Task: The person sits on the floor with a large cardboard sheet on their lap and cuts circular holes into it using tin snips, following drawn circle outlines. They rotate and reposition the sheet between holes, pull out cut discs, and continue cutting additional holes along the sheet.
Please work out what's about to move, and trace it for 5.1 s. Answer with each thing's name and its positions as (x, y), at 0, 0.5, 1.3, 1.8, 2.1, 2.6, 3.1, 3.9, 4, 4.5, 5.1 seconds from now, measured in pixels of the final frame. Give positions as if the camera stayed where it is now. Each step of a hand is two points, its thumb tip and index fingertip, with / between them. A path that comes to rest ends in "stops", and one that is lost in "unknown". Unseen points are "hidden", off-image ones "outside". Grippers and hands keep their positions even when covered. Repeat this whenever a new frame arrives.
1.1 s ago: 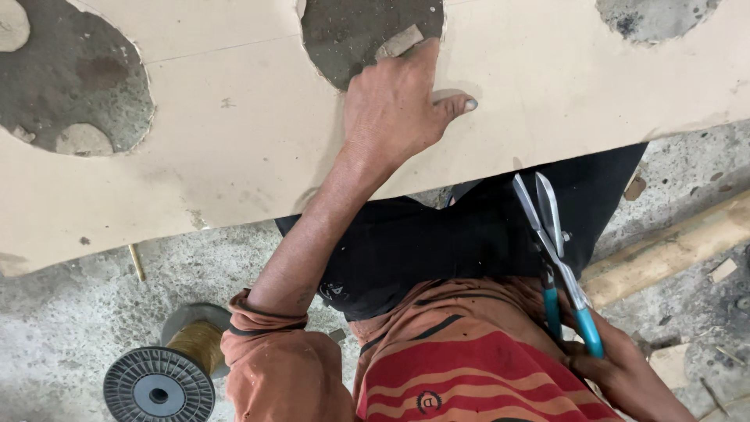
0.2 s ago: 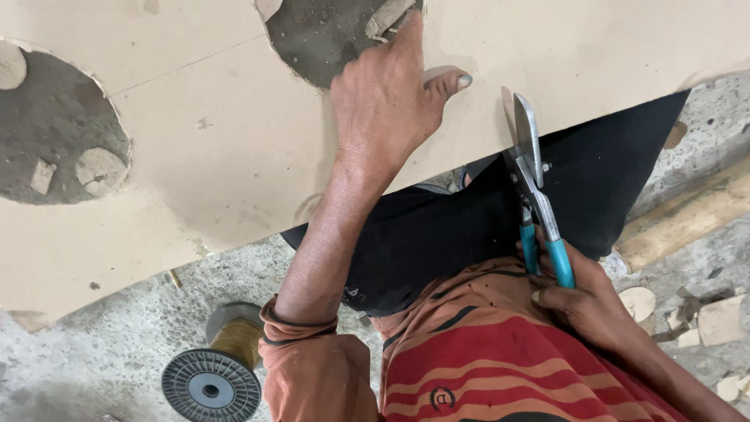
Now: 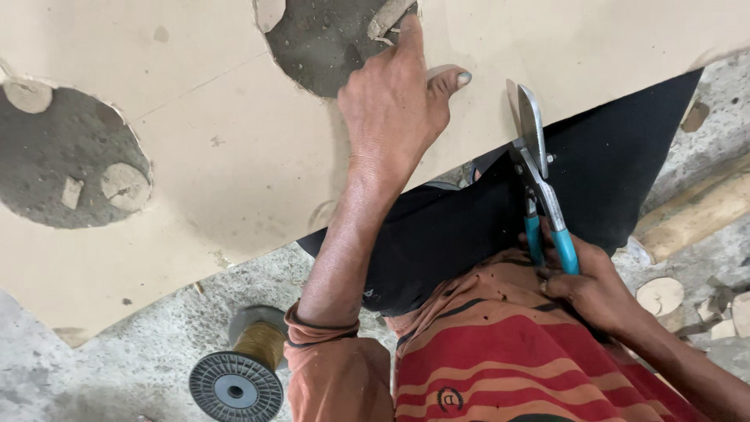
tin snips with teal handles: (540, 188) (524, 188) (535, 192) (533, 199) (559, 192) (545, 208) (535, 202) (542, 201) (547, 204) (552, 203) (533, 207)
large cardboard sheet with circular holes: (443, 47) (436, 40) (437, 53) (435, 51) (431, 38) (437, 43) (445, 43) (443, 40) (444, 40) (460, 33) (467, 32)
left hand: (467, 78)/(407, 18) (462, 84)/(401, 21) (465, 97)/(403, 36) (485, 168)/(478, 67) (459, 166)/(464, 82) (453, 171)/(477, 116) (466, 170)/(486, 116) (462, 161)/(485, 111) (461, 166)/(485, 114) (475, 173)/(499, 116) (483, 185)/(504, 121)
right hand: (552, 284)/(536, 224) (523, 258)/(523, 231) (518, 252)/(527, 230) (527, 264)/(531, 243) (592, 290)/(567, 252) (584, 293)/(556, 253) (541, 269)/(529, 241) (550, 273)/(536, 249) (568, 287)/(548, 259) (571, 278)/(555, 253) (533, 267)/(546, 272)

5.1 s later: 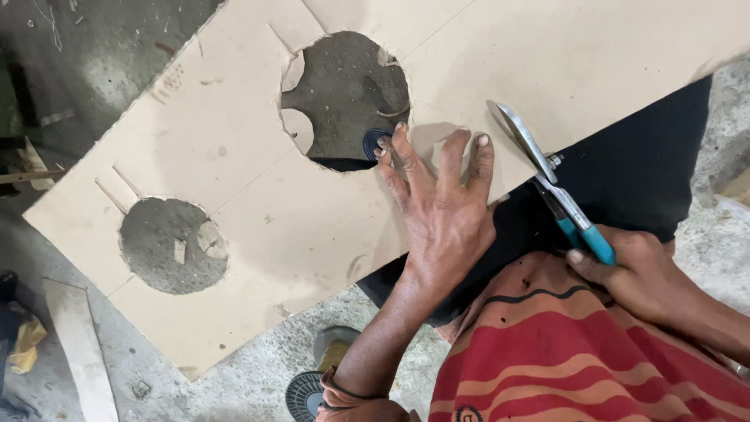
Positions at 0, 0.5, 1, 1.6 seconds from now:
tin snips with teal handles: (560, 199) (549, 192) (548, 194) (545, 188)
large cardboard sheet with circular holes: (434, 82) (434, 82) (431, 87) (423, 97)
left hand: (483, 198)/(483, 144) (475, 186)/(479, 135) (478, 191)/(478, 141) (468, 205)/(477, 150)
right hand: (570, 258)/(589, 261) (547, 232)/(563, 233) (551, 234)/(561, 231) (560, 249)/(551, 234)

